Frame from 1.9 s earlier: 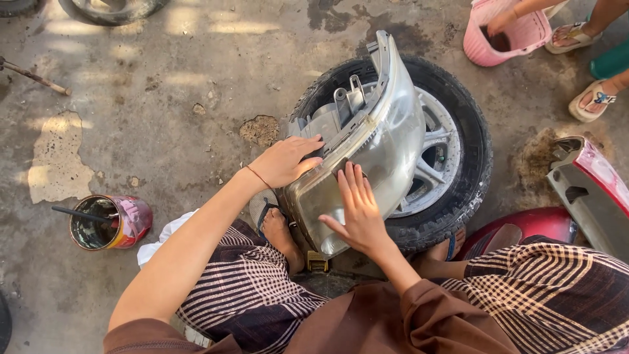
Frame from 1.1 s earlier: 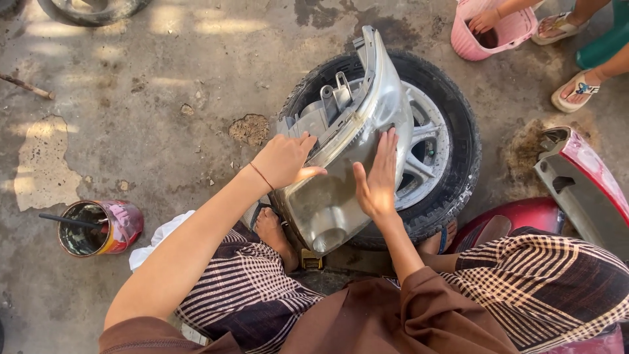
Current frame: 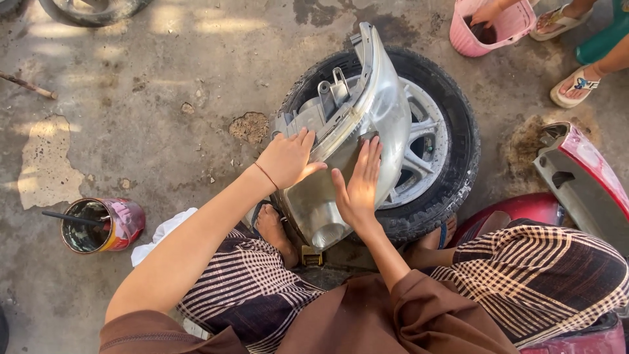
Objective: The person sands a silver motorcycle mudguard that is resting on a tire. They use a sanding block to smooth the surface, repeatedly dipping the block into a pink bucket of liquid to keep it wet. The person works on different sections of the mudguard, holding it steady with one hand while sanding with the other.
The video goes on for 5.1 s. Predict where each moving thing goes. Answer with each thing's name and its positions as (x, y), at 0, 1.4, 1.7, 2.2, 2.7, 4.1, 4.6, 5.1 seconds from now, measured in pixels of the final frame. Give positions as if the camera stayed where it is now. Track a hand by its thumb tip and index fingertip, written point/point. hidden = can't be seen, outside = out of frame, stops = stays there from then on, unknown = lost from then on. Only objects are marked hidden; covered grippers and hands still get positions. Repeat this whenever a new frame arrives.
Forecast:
small dark sanding pad: (369, 141) (345, 166) (363, 147) (367, 151) (373, 132) (372, 122) (366, 122) (373, 120)
left hand: (325, 167)/(311, 134) (323, 169)/(312, 134) (324, 169)/(313, 134) (323, 169)/(312, 135) (322, 167)/(313, 134) (309, 152)/(313, 135) stops
right hand: (333, 170)/(366, 142) (312, 201)/(337, 165) (326, 176)/(358, 147) (329, 181)/(363, 153) (335, 161)/(370, 133) (340, 151)/(368, 123) (334, 154)/(364, 124) (340, 150)/(372, 122)

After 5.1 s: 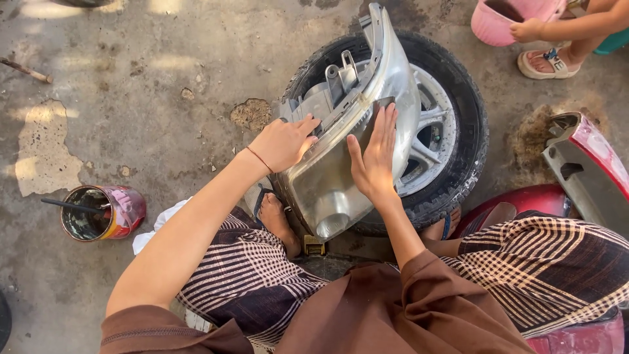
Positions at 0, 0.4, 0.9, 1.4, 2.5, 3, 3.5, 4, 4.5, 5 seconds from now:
small dark sanding pad: (384, 105) (372, 113) (365, 108) (379, 99) (364, 118) (353, 124) (380, 99) (381, 99) (371, 108) (370, 113)
left hand: (315, 139)/(319, 122) (317, 140)/(319, 123) (316, 139)/(318, 122) (315, 138)/(319, 122) (316, 138)/(318, 123) (315, 140)/(317, 123) (314, 138)/(319, 120) (332, 126)/(328, 105) (335, 120)/(323, 113) (334, 118)/(324, 112)
right hand: (349, 137)/(383, 107) (335, 151)/(368, 116) (329, 147)/(362, 112) (345, 132)/(377, 101) (325, 159)/(356, 120) (311, 167)/(342, 125) (341, 132)/(377, 96) (345, 137)/(379, 101) (338, 144)/(368, 108) (337, 148)/(366, 114)

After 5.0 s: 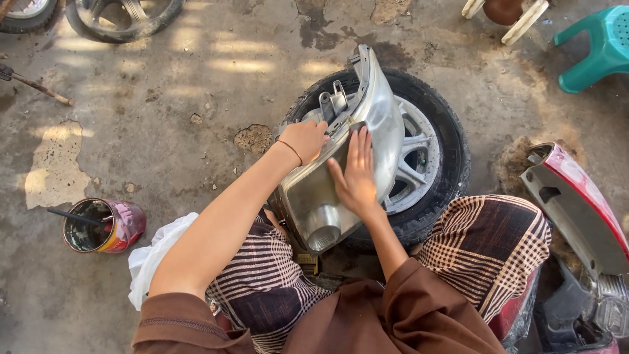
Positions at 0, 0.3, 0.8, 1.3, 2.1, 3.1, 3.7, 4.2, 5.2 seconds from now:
small dark sanding pad: (358, 130) (354, 137) (360, 129) (356, 127) (370, 115) (363, 117) (342, 142) (346, 138) (352, 130)
right hand: (328, 160)/(354, 131) (323, 168)/(350, 139) (326, 158)/(356, 127) (327, 154)/(354, 127) (343, 140)/(368, 118) (336, 144)/(361, 119) (313, 175)/(335, 143) (318, 171)/(341, 139) (322, 160)/(347, 130)

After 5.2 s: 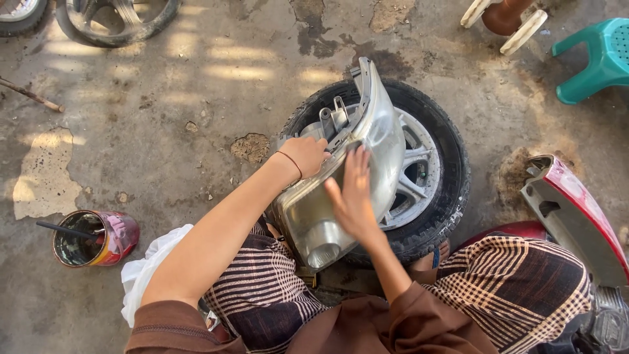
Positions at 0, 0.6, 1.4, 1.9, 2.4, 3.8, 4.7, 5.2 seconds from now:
small dark sanding pad: (355, 149) (342, 163) (372, 127) (312, 185) (293, 205) (329, 173) (356, 157) (343, 170)
left hand: (329, 155)/(317, 151) (329, 155)/(318, 151) (319, 160)/(312, 152) (298, 178)/(295, 162) (303, 185)/(301, 160) (299, 175)/(299, 157) (299, 177)/(297, 164) (299, 176)/(293, 167)
right hand: (324, 180)/(349, 148) (316, 199)/(336, 166) (344, 154)/(370, 127) (284, 224)/(304, 185) (269, 246)/(285, 210) (293, 209)/(318, 174) (326, 198)/(348, 159) (317, 215)/(332, 173)

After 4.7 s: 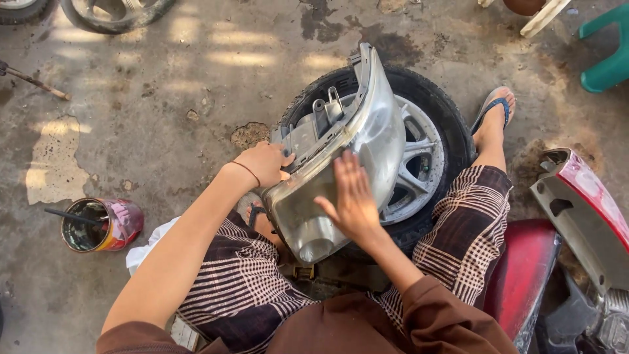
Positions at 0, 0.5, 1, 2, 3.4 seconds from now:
small dark sanding pad: (346, 156) (333, 169) (306, 184) (307, 186) (326, 160)
right hand: (314, 198)/(337, 159) (305, 215)/(321, 173) (292, 232)/(296, 189) (287, 234)/(296, 191) (301, 201)/(316, 162)

